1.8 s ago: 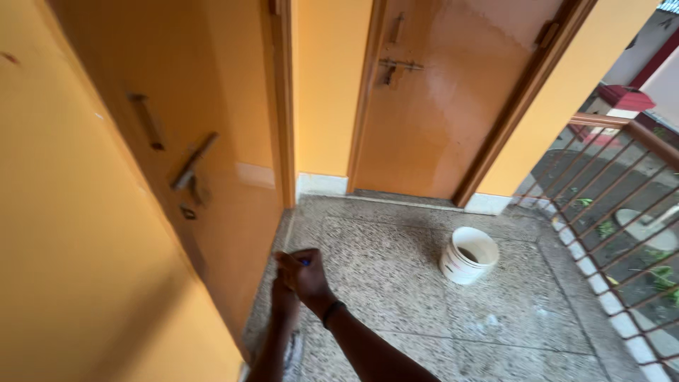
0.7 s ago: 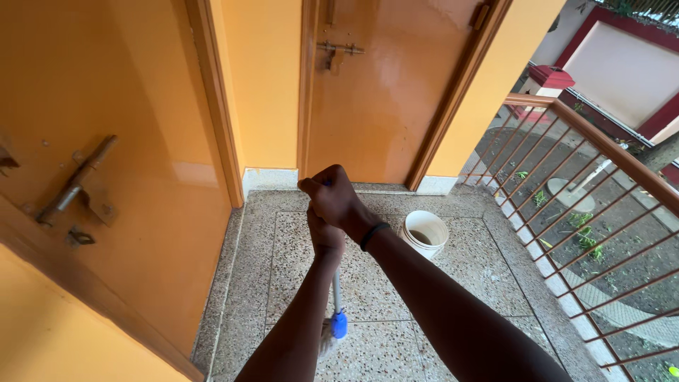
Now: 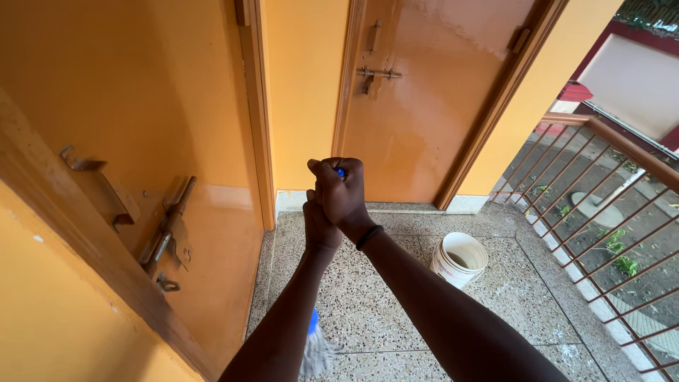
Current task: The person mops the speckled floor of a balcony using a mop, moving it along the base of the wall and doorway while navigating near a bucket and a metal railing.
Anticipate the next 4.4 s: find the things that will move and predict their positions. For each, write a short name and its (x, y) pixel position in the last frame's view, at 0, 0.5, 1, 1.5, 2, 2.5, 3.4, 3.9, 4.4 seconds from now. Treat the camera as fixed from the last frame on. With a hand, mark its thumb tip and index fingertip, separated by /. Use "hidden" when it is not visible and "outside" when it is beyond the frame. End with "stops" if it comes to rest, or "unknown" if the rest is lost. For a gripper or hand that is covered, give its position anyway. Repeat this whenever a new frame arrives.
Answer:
string mop with blue fittings: (317, 292) (287, 224) (271, 300) (295, 353) outside (290, 359) (281, 276) (279, 234) (289, 208)
left hand: (340, 196)/(334, 197) (310, 207)/(304, 206) (302, 280)/(296, 277) (310, 332)/(319, 335) outside (317, 376)/(311, 375) (295, 289)/(290, 303) (289, 233)/(285, 247) (304, 197)/(301, 206)
right hand: (314, 161)/(329, 190) (278, 192)/(295, 215) (293, 276)/(292, 280) outside outside outside (282, 313)/(275, 319) (272, 275)/(267, 281) (292, 258)/(294, 253)

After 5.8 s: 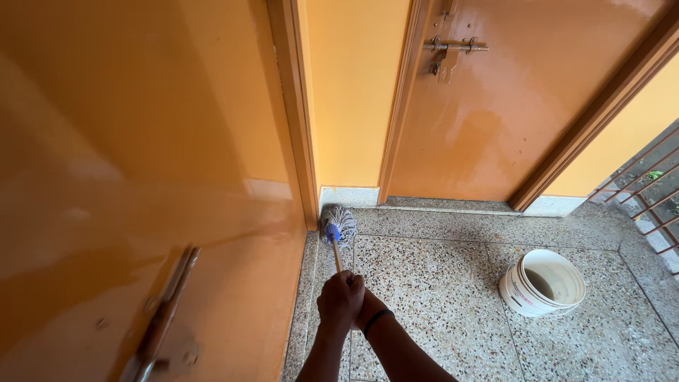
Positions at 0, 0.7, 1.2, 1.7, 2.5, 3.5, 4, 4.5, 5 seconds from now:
string mop with blue fittings: (337, 257) (340, 337) (347, 378) outside outside outside outside outside outside
left hand: (359, 278)/(355, 285) (361, 380)/(355, 381) outside outside outside outside outside outside outside
right hand: (338, 303)/(336, 290) (338, 374)/(343, 363) outside outside outside outside outside unknown

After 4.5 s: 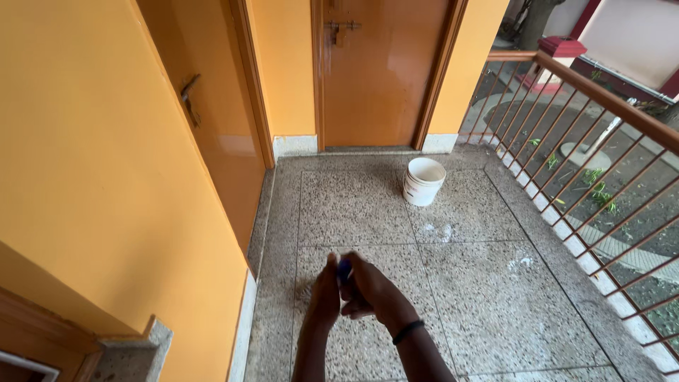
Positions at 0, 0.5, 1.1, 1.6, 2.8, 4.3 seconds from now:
string mop with blue fittings: (337, 276) (300, 277) (319, 274) (353, 187) (341, 141) (323, 134)
left hand: (330, 257)/(346, 278) (319, 252)/(333, 261) (354, 251)/(345, 242) (384, 176)/(375, 176) (342, 133)/(357, 137) (344, 126)/(350, 145)
right hand: (349, 253)/(343, 284) (297, 235)/(306, 251) (331, 216)/(335, 242) (372, 127)/(373, 148) (325, 103)/(329, 116) (348, 79)/(351, 89)

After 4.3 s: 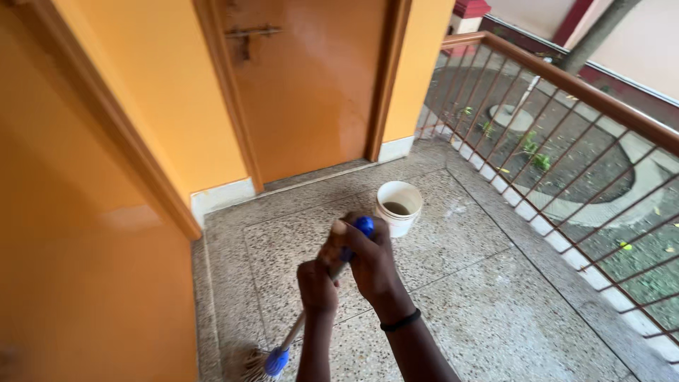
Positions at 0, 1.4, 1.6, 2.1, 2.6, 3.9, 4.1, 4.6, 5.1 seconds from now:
string mop with blue fittings: (304, 316) (339, 233) (316, 228) (247, 228) (232, 237) (389, 115) (382, 145) (366, 137) (329, 144)
left hand: (324, 251)/(340, 276) (341, 204)/(353, 207) (329, 199)/(335, 203) (281, 218)/(276, 210) (263, 199)/(271, 214) (395, 116)/(391, 119) (391, 124)/(383, 121) (368, 126)/(368, 142) (342, 122)/(339, 134)
right hand: (337, 224)/(351, 248) (310, 173)/(321, 197) (287, 174)/(300, 197) (234, 170)/(240, 193) (230, 165)/(235, 187) (380, 64)/(382, 79) (378, 89)/(382, 103) (354, 90)/(364, 104) (338, 79)/(346, 92)

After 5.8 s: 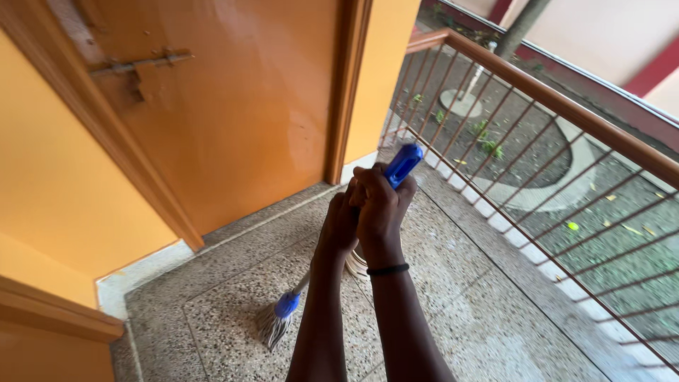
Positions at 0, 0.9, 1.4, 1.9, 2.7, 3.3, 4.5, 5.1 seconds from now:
string mop with blue fittings: (324, 258) (327, 179) (347, 185) (446, 85) (510, 104) (469, 125) (456, 84) (304, 254)
left hand: (365, 194)/(362, 183) (345, 175)/(330, 155) (379, 105)/(396, 140) outside/(483, 50) (528, 81)/(508, 91) (465, 125)/(451, 125) (466, 39)/(459, 65) (313, 211)/(310, 216)
right hand: (362, 169)/(365, 193) (296, 131)/(304, 153) (404, 49)/(411, 84) outside (556, 13)/(562, 49) (470, 83)/(477, 101) outside/(537, 21) (299, 191)/(311, 206)

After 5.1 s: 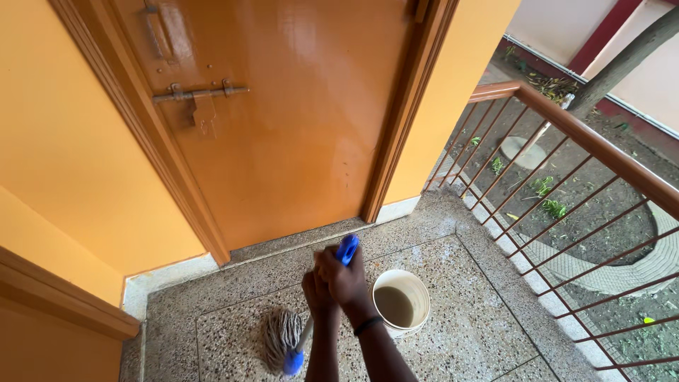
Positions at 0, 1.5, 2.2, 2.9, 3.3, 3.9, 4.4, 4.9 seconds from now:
string mop with blue fittings: (311, 320) (288, 235) (292, 239) (357, 179) (276, 177) (139, 196) (122, 206) (211, 190)
left hand: (333, 268)/(329, 272) (309, 213)/(301, 209) (325, 196)/(320, 199) (357, 169)/(351, 158) (274, 163)/(280, 179) (167, 179)/(157, 173) (165, 163)/(168, 167) (255, 161)/(245, 151)
right hand: (317, 253)/(327, 273) (271, 182)/(288, 204) (319, 156)/(332, 175) (343, 138)/(354, 157) (246, 147)/(268, 166) (94, 148)/(112, 167) (125, 127)/(141, 147) (213, 104)/(222, 124)

